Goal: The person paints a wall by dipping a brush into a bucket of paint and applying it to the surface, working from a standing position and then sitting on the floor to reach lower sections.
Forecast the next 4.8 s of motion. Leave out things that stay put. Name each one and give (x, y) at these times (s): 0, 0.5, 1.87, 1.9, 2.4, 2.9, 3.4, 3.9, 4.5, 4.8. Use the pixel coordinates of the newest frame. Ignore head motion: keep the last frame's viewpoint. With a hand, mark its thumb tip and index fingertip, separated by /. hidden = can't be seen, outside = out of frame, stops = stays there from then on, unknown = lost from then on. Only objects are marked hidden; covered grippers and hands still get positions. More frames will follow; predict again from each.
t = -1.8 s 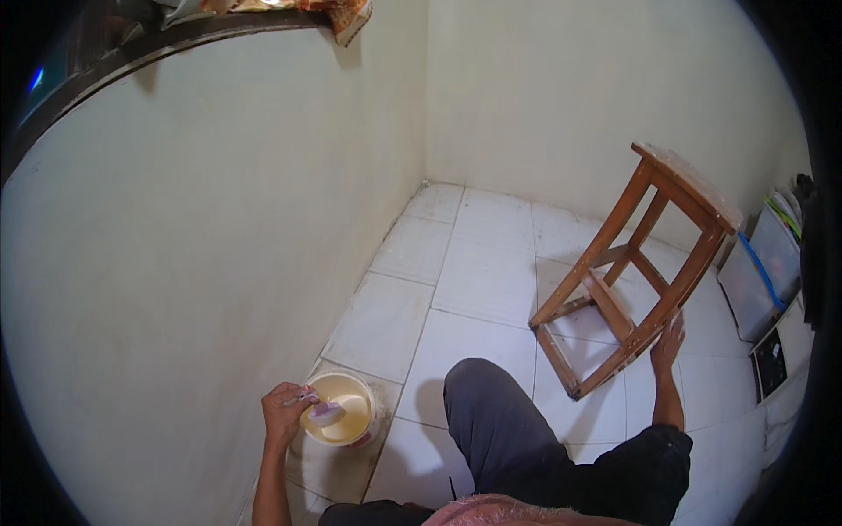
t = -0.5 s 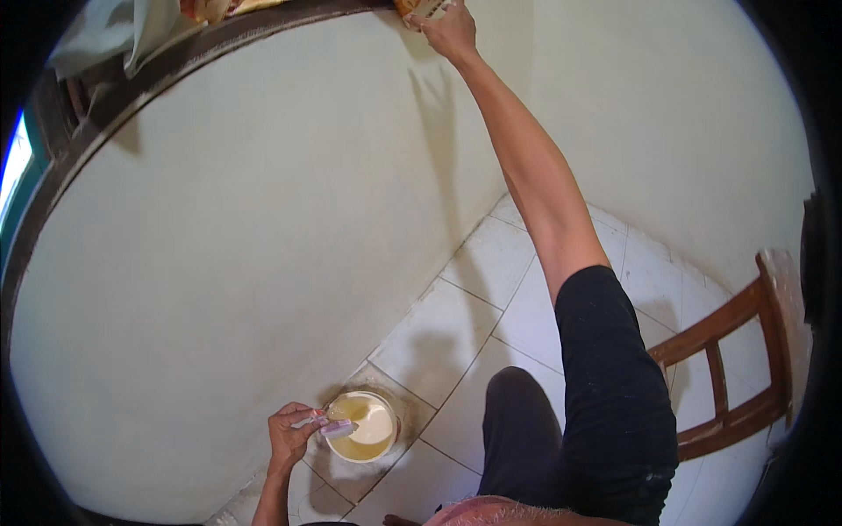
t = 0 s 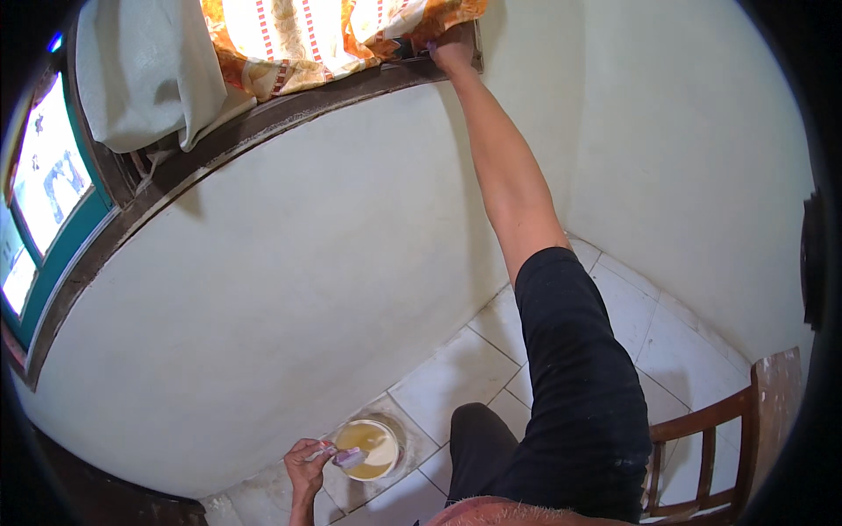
paintbrush with pink head: (339, 455) (345, 453) (347, 421) (346, 424) (352, 438) (395, 421) (431, 390) (441, 399) (441, 402) (430, 406)
white paint bucket: (367, 448) (367, 448) (357, 433) (357, 433) (365, 442) (387, 430) (420, 408) (442, 402) (432, 406) (428, 405)
orange patterned curtain: (335, 37) (336, 31) hidden hidden hidden hidden hidden hidden hidden (354, 125)
left hand: (331, 452)/(329, 444) (336, 449)/(333, 443) (326, 429)/(330, 443) (326, 430)/(330, 443) (335, 439)/(335, 448) (356, 429)/(355, 443) (388, 407)/(389, 422) (415, 395)/(410, 406) (403, 401)/(397, 415) (395, 401)/(395, 416)
right hand: (420, 34)/(438, 21) (417, 57)/(434, 29) (348, 424)/(357, 416) (348, 427)/(356, 419) (360, 442)/(366, 434) (394, 420)/(406, 418) (427, 397)/(441, 393) (439, 406)/(446, 401) (439, 404)/(446, 398) (427, 409)/(434, 402)

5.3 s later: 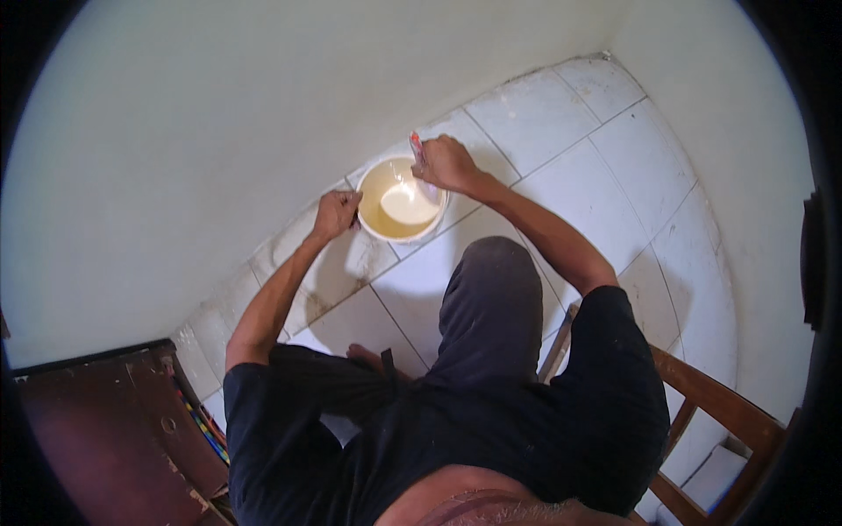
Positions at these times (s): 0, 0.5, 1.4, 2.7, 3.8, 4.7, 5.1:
paintbrush with pink head: (422, 168) (401, 191) hidden hidden hidden hidden hidden
left hand: (361, 192)/(361, 212) (355, 197)/(356, 216) (318, 249)/(309, 236) (304, 260)/(306, 258) (306, 257)/(305, 257) stops
right hand: (416, 170)/(429, 165) (395, 196)/(412, 187) unknown

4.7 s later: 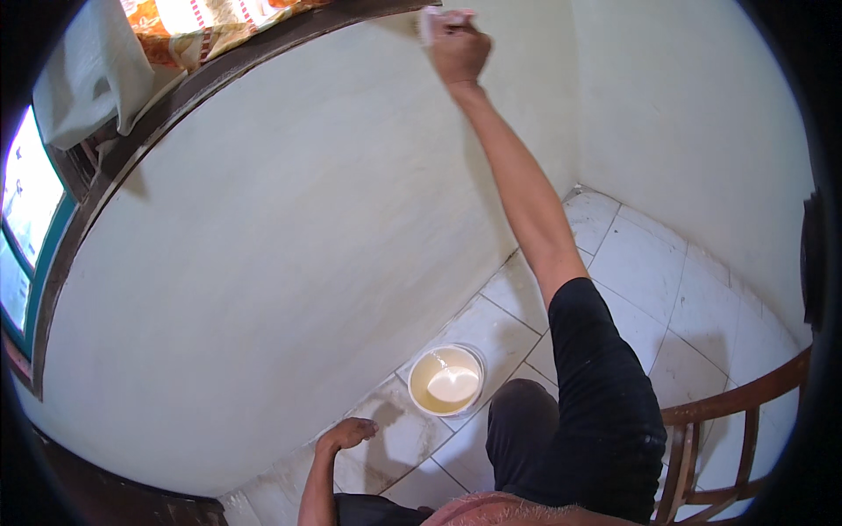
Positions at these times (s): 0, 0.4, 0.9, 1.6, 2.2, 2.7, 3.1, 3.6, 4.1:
paintbrush with pink head: (442, 22) (209, 136) (293, 92) (374, 83) (430, 83) (189, 214) (424, 46) (216, 254) (431, 361)
left hand: (376, 426)/(374, 431) (379, 426)/(376, 432) (380, 425)/(381, 425) (381, 421)/(380, 424) (373, 426)/(372, 428) (396, 420)/(392, 422) (386, 425)/(385, 423) (373, 419)/(372, 423) (370, 422)/(376, 418)
right hand: (442, 13)/(444, 23) (198, 140)/(210, 128) (282, 87)/(284, 94) (400, 68)/(405, 79) (437, 54)/(443, 75) (181, 212)/(184, 207) (423, 35)/(426, 41) (222, 253)/(225, 253) (428, 362)/(436, 355)

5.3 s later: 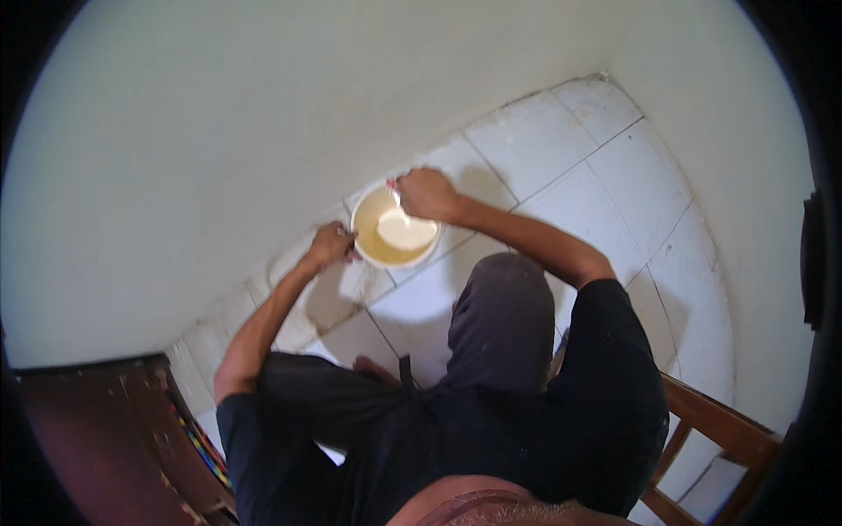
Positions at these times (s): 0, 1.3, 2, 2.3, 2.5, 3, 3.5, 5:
paintbrush with pink head: (396, 193) (395, 231) (405, 223) (419, 195) (413, 167) (402, 210) (395, 222) (192, 21)
left hand: (358, 233)/(349, 237) (337, 217)/(348, 233) (325, 213)/(336, 232) (325, 215)/(334, 233) (323, 214)/(334, 233) (330, 244)/(328, 254) (320, 258)/(322, 255) (323, 261)/(312, 267)
right hand: (406, 196)/(411, 194) (396, 230)/(411, 225) (401, 224)/(418, 216) (413, 195)/(427, 189) (411, 176)/(418, 169) (401, 206)/(412, 202) (391, 223)/(401, 214) (215, 26)/outside

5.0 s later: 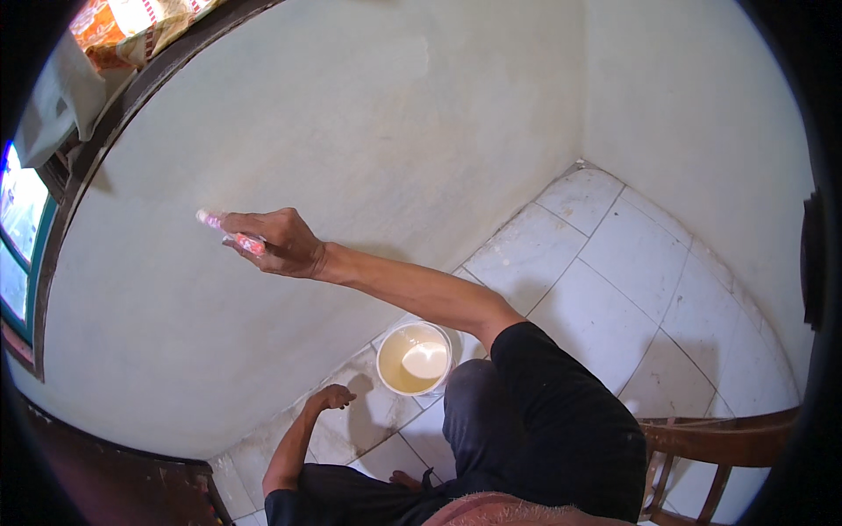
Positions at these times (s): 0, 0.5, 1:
paintbrush with pink head: (229, 230) (472, 52) (325, 103)
right hand: (244, 233)/(224, 212) (473, 45)/(474, 52) (336, 106)/(330, 104)

